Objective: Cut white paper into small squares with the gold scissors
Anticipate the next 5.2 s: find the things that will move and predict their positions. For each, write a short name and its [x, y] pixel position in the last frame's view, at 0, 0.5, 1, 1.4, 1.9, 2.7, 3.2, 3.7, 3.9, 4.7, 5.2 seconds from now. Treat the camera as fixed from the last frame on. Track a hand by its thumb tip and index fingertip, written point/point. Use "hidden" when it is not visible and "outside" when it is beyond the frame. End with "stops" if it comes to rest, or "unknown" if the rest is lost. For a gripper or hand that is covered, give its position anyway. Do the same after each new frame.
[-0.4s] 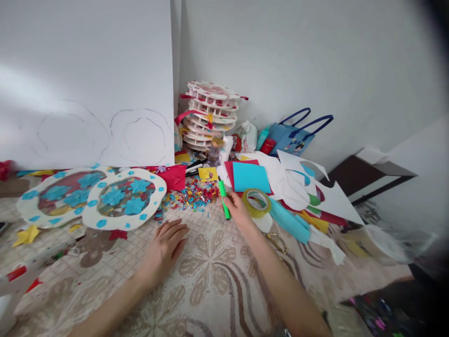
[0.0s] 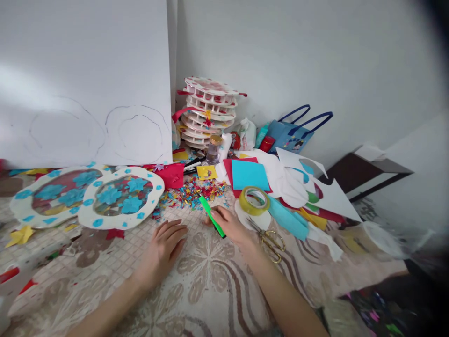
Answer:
green utility knife: [212, 216] [193, 239] [193, 261] [193, 247] [223, 239] stops
gold scissors: [267, 240] [267, 240] [267, 240] [267, 240] [267, 240] [257, 240] [260, 265] [272, 245] [250, 225] [243, 221] [242, 223]
left hand: [183, 240]/[191, 232] [192, 245]/[198, 231] [192, 243]/[199, 243] [196, 246]/[202, 236] [202, 258]/[209, 255] [205, 246]/[210, 242] [232, 232]/[229, 240] [213, 209]/[214, 212] [215, 244]/[218, 244] [214, 260]/[218, 262] [216, 262]/[221, 264]
right hand: [214, 208]/[210, 213] [203, 250]/[200, 241] [232, 220]/[226, 226] [204, 265]/[198, 235] [229, 199]/[224, 201] [267, 248]/[261, 237] [275, 279]/[263, 266] [277, 260]/[273, 244] [253, 233]/[250, 222] [247, 222]/[245, 218] [251, 188]/[247, 190]

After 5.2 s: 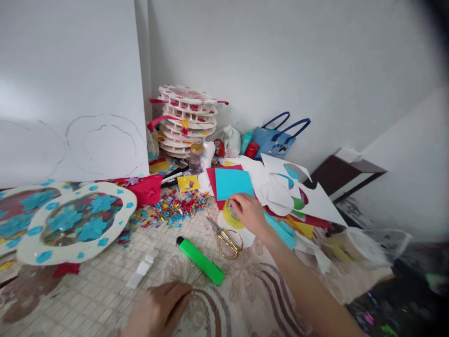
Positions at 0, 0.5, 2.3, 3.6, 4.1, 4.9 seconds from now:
left hand: [188, 297]/[195, 297] [193, 301]/[187, 313] [192, 303]/[189, 313] [190, 303]/[192, 311] stops
right hand: [232, 201]/[228, 203] [211, 186]/[198, 180] [209, 189]/[198, 179] unknown

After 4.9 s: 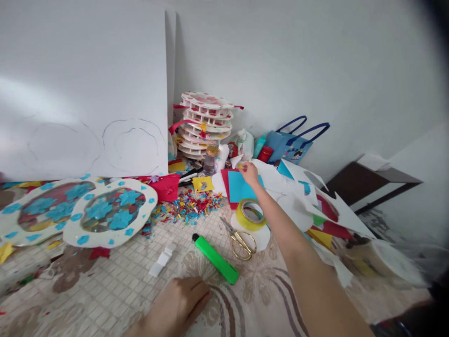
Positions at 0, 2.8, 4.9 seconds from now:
gold scissors: [239, 241] [239, 241] [274, 198]
right hand: [239, 168]/[241, 164] [236, 162]/[237, 160] [270, 206]/[271, 206]

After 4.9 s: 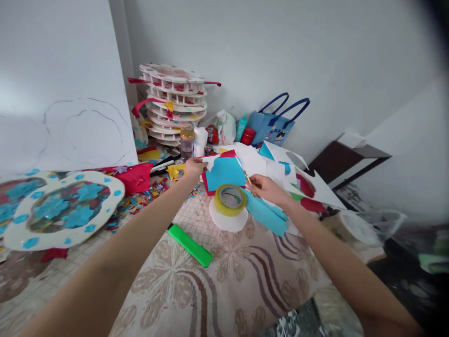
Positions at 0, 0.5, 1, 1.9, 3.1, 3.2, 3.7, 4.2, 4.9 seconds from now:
gold scissors: [248, 180] [241, 171] [237, 165] [233, 245] [229, 249] stops
triangular white paper piece: hidden hidden hidden [156, 281] [140, 298] stops
small white paper square: [118, 265] [118, 265] [118, 265] [118, 265] [118, 265] [118, 265] [118, 265] [117, 265] [121, 255]

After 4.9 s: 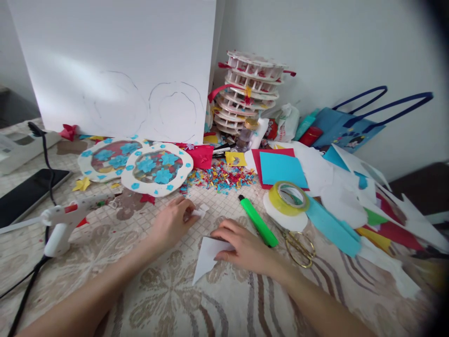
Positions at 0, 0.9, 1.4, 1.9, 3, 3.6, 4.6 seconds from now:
triangular white paper piece: [209, 254] [214, 236] [213, 238] [212, 241] [216, 242] stops
small white paper square: [196, 213] [206, 227] [215, 226] stops
left hand: [199, 217]/[197, 215] [207, 226]/[208, 224] [211, 229]/[208, 226] [214, 231]/[212, 228] [214, 223]/[217, 228] stops
right hand: [216, 260]/[211, 243] [225, 228]/[218, 229] [225, 232]/[217, 228] [225, 235]/[217, 230] stops

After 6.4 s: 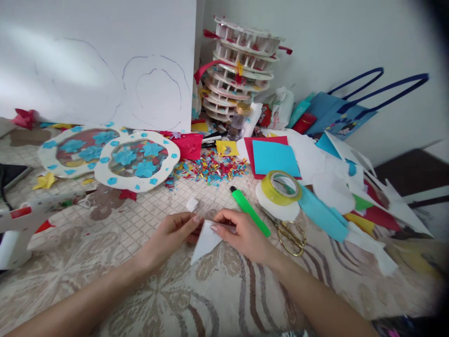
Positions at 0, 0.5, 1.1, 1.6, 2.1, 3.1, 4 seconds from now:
gold scissors: [286, 233] [286, 233] [286, 233] [286, 233] [286, 233] [280, 252] [189, 232]
triangular white paper piece: [207, 240] [207, 242] [206, 241] [207, 242] [205, 235] [198, 202] [175, 183]
small white paper square: [208, 226] [208, 225] [209, 226] [208, 225] [201, 222] [189, 194] [166, 177]
right hand: [212, 228]/[214, 231] [213, 227]/[213, 231] [212, 226]/[213, 231] [212, 226]/[213, 232] [238, 207]/[235, 210] [277, 260]/[273, 251] [186, 234]/[186, 235]

